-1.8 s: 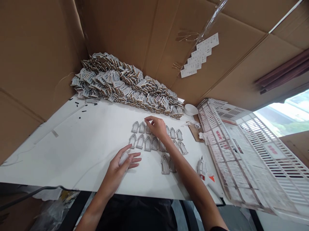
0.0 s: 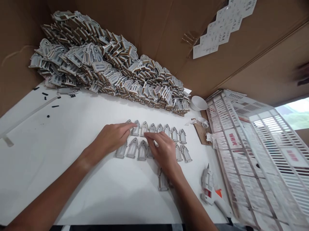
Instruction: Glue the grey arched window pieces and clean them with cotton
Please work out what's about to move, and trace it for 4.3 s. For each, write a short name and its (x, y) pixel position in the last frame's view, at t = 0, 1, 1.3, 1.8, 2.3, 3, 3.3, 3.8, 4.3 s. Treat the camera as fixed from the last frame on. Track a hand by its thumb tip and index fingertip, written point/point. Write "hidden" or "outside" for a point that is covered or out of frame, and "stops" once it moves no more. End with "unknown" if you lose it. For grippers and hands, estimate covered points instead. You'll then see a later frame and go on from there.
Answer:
white cotton wad: hidden hidden hidden hidden hidden (109, 119) (112, 121) (117, 126) (117, 134)
left hand: (127, 129)/(136, 126) (128, 129)/(136, 125) (128, 130)/(136, 125) (133, 130)/(135, 128) (111, 116)/(110, 108) (116, 117)/(119, 115) (124, 117)/(126, 119) (130, 124)/(135, 126) (127, 118)/(134, 127)
right hand: (149, 137)/(142, 136) (146, 139)/(141, 140) (145, 138)/(140, 139) (145, 135)/(139, 136) (144, 125)/(141, 124) (137, 126)/(135, 125) (135, 125)/(134, 122) (127, 122)/(126, 123) (130, 120)/(131, 120)

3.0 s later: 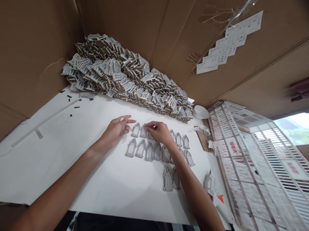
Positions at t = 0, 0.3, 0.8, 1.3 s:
white cotton wad: (123, 120) (125, 122) (131, 126) (130, 133)
left hand: (129, 119)/(131, 117) (137, 119)/(137, 121) (143, 125)/(145, 128) (140, 120)/(144, 128)
right hand: (146, 128)/(144, 128) (145, 126)/(143, 125) (139, 123)/(138, 124) (143, 121)/(143, 122)

